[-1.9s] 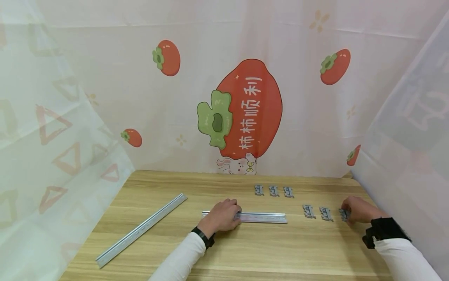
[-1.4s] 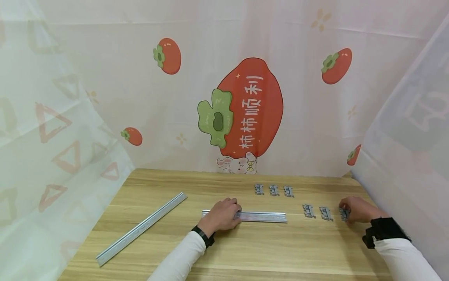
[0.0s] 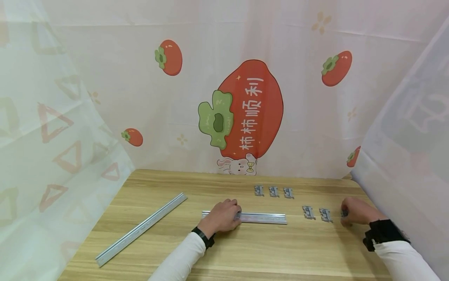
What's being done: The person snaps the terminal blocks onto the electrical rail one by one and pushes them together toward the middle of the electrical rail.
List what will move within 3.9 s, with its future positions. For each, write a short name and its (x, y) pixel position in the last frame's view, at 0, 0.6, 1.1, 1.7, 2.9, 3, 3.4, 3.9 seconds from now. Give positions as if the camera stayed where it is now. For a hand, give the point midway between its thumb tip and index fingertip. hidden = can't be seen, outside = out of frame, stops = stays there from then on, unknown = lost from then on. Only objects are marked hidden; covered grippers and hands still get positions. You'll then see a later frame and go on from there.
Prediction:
small grey terminal block: (344, 212) (341, 206) (335, 202) (327, 202) (311, 201) (308, 201) (284, 205) (256, 211)
right hand: (342, 219) (337, 211) (332, 210) (322, 207) (309, 201) (306, 201) (281, 206) (254, 211)

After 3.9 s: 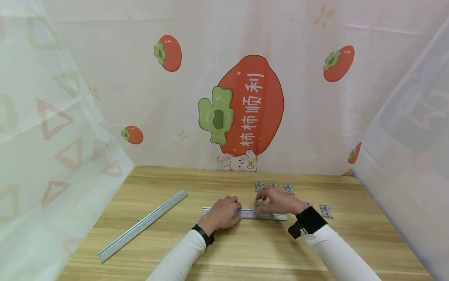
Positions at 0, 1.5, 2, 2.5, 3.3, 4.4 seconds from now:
right hand: (254, 207) (246, 210) (245, 211) (245, 212) (245, 213) (270, 207)

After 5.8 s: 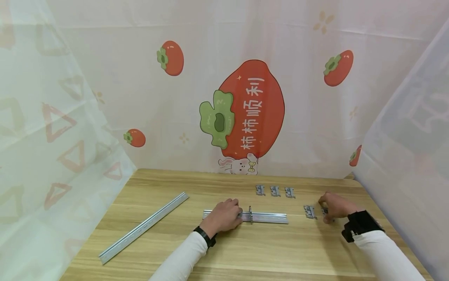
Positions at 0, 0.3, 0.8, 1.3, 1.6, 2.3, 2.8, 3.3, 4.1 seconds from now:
small grey terminal block: (326, 212) (326, 210) (326, 210) (325, 210) (323, 207) (316, 203) (302, 201) (269, 204) (259, 209)
right hand: (320, 214) (321, 214) (322, 215) (322, 214) (320, 211) (313, 207) (297, 201) (267, 204) (256, 206)

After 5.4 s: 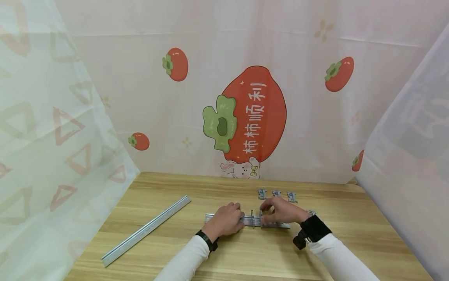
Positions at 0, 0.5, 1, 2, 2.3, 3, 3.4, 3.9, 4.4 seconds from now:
right hand: (257, 217) (257, 218) (258, 219) (257, 220) (257, 220) (258, 220) (283, 206) (306, 214) (307, 218)

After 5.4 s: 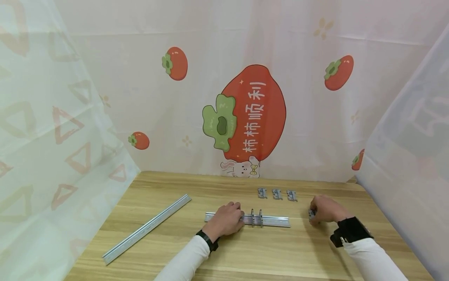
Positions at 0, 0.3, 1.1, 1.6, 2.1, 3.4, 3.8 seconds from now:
small grey terminal block: (312, 214) (311, 213) (298, 209) (284, 207) (270, 207) (270, 217) (270, 217)
right hand: (311, 221) (308, 219) (293, 213) (279, 207) (267, 207) (267, 218) (268, 219)

